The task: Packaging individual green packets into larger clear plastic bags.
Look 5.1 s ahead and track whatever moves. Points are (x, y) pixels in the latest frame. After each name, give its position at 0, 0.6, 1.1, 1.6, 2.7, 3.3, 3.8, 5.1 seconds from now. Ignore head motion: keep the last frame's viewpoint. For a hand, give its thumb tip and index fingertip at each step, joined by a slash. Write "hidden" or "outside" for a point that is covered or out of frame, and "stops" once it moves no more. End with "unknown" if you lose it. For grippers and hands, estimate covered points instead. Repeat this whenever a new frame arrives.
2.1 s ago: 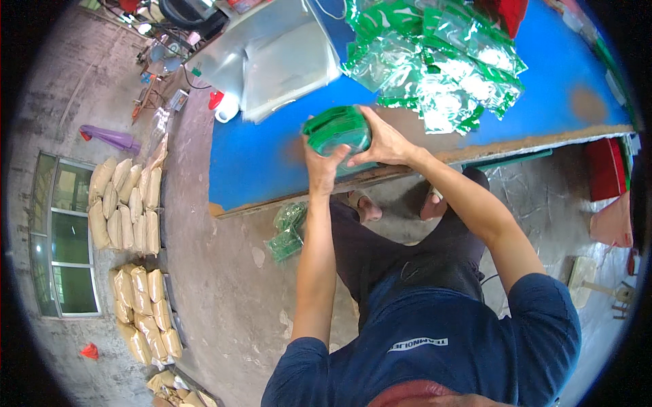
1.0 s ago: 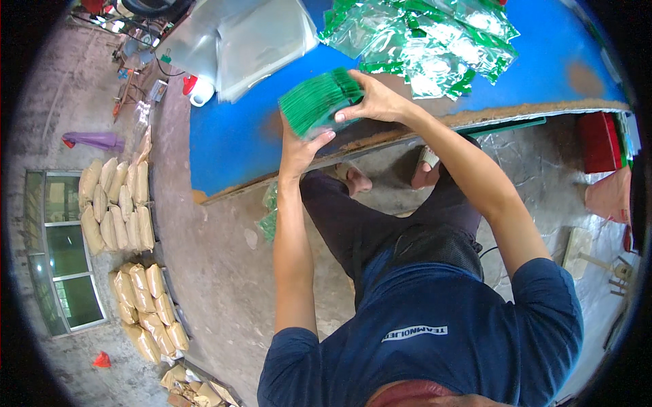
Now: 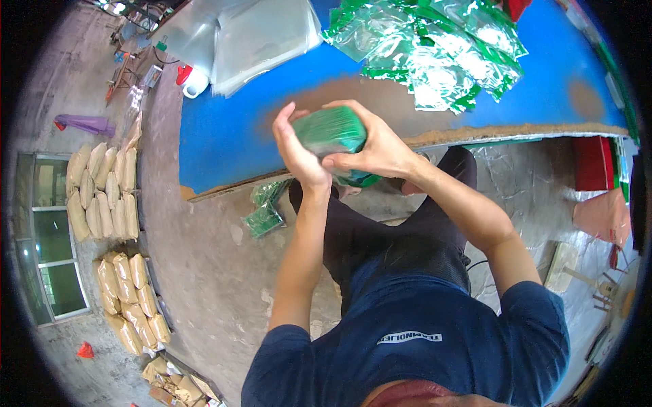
thick stack of green packets: (332, 139) (367, 121) (370, 115) (366, 120) (320, 134) (297, 142) (333, 142) (321, 141)
large clear plastic bag: (265, 43) (268, 36) (271, 34) (252, 50) (325, 131) (328, 132) (344, 145) (343, 153)
left hand: (275, 124)/(293, 106) (261, 59)/(255, 61) (249, 42)/(245, 49) (258, 11)/(246, 18) (348, 57)/(341, 47) (472, 153)/(471, 149) (239, 156)/(237, 137) (281, 157)/(292, 148)
right hand: (329, 162)/(327, 110) (389, 94)/(371, 97) (390, 90)/(374, 95) (378, 97)/(367, 93) (313, 107)/(307, 99) (284, 141)/(276, 128) (330, 118)/(317, 115) (370, 104)/(327, 122)

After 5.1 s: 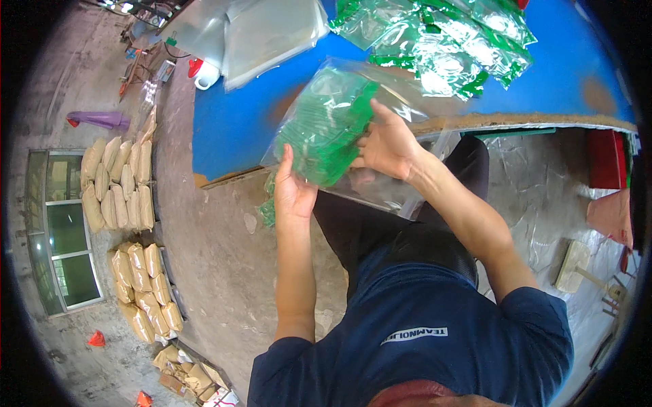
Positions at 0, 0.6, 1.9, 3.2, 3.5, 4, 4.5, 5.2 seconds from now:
thick stack of green packets: (326, 127) (305, 125) (264, 90) (294, 71) (245, 65) (297, 93) (250, 119) (243, 124)
large clear plastic bag: (346, 137) (322, 149) (247, 66) (270, 48) (220, 42) (309, 139) (267, 139) (259, 141)
fanned bunch of green packets: hidden hidden hidden hidden hidden hidden (361, 40) (351, 134)
left hand: (287, 143)/(299, 136) (229, 135)/(220, 131) (187, 104)/(195, 96) (220, 84)/(219, 76) (164, 116)/(170, 107) (279, 110)/(268, 88) (264, 132)/(244, 107) (357, 150)/(362, 145)
right hand: (372, 89)/(332, 108) (354, 205)/(339, 199) outside outside outside (372, 96)/(362, 82) (386, 67)/(386, 39) (385, 49)/(385, 30)

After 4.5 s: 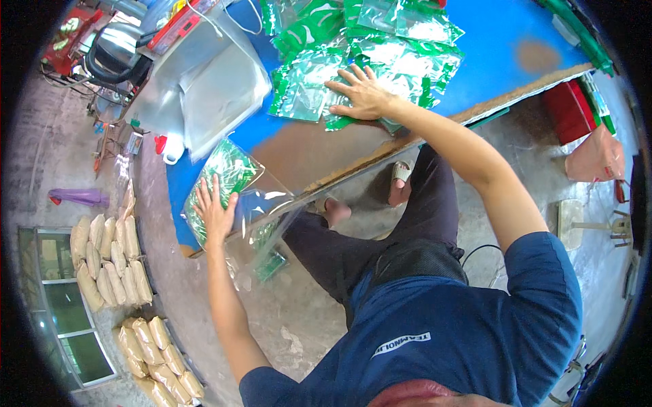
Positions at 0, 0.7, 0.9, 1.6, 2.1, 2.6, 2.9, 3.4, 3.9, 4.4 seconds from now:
fanned bunch of green packets: (304, 90) (312, 182) (310, 182) (310, 180) (315, 180) (307, 191) (314, 183) (315, 209) (326, 204) (327, 201)
green and clear packet: hidden hidden hidden hidden hidden hidden hidden (321, 132) (340, 137) (335, 138)
left hand: (237, 194)/(214, 174) (321, 195)/(324, 189) (320, 201)/(323, 193) (321, 201)/(320, 191) (320, 199)/(322, 189) (319, 204)/(318, 194) (322, 205)/(325, 195) (326, 230)/(323, 212) (335, 224)/(333, 206) (335, 222)/(341, 196)
right hand: (331, 110)/(327, 82) (327, 93)/(324, 74) (349, 185)/(331, 175) (318, 124)/(328, 112) (321, 105)/(325, 80) (322, 116)/(330, 97) (302, 116)/(309, 116) (326, 140)/(323, 117) (324, 126)/(326, 88) (326, 117)/(339, 97)

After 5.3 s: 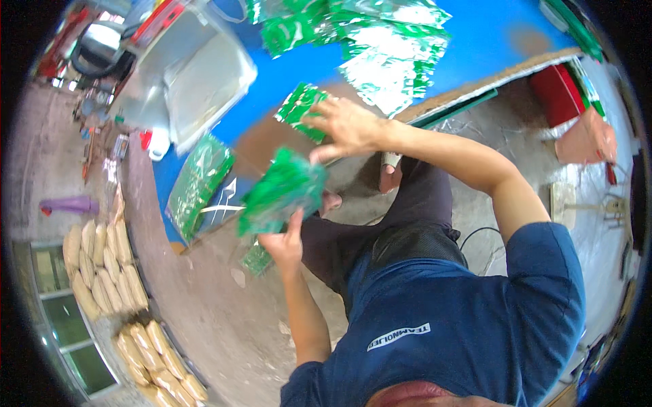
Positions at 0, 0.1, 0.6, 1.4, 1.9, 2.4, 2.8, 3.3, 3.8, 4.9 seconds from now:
fanned bunch of green packets: (283, 193) (273, 209) (306, 200) (305, 182) (315, 185) (320, 183) (304, 193) (311, 182) (312, 174) (300, 194)
green and clear packet: (306, 112) (305, 134) hidden hidden hidden hidden hidden hidden hidden hidden
green and clear packet: hidden hidden (358, 88) (333, 97) hidden hidden hidden hidden hidden hidden
green and clear packet: hidden hidden hidden hidden (374, 86) (333, 156) hidden hidden hidden hidden
left hand: (301, 211)/(281, 199) (288, 227)/(269, 210) (312, 212)/(312, 193) (309, 206)/(307, 186) (317, 211)/(316, 191) (320, 210)/(322, 190) (302, 221)/(303, 206) (316, 206)/(313, 188) (313, 201)/(316, 183) (304, 220)/(312, 193)
right hand: (312, 150)/(311, 120) (328, 169)/(313, 149) (350, 118)/(358, 93) (323, 129)/(336, 114) (360, 111)/(369, 94) (362, 33)/(378, 8) (328, 97)/(329, 57) (343, 166)/(322, 150) (329, 102)/(325, 84) (333, 159)/(331, 156)

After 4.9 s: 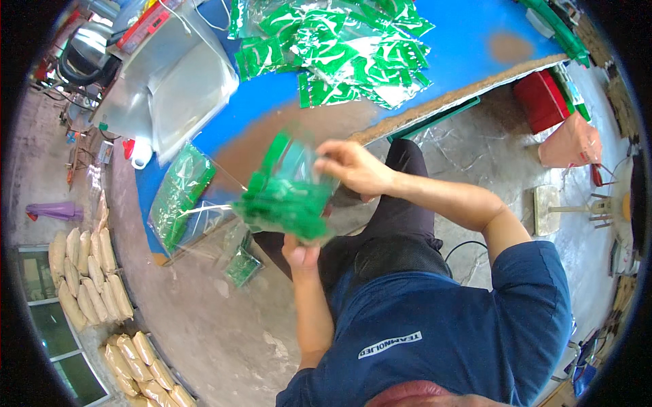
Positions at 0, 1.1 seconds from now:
green and clear packet: (328, 92) (330, 130)
left hand: (290, 229)/(297, 203) (293, 243)/(296, 215)
right hand: (318, 170)/(317, 166) (325, 175)/(329, 145)

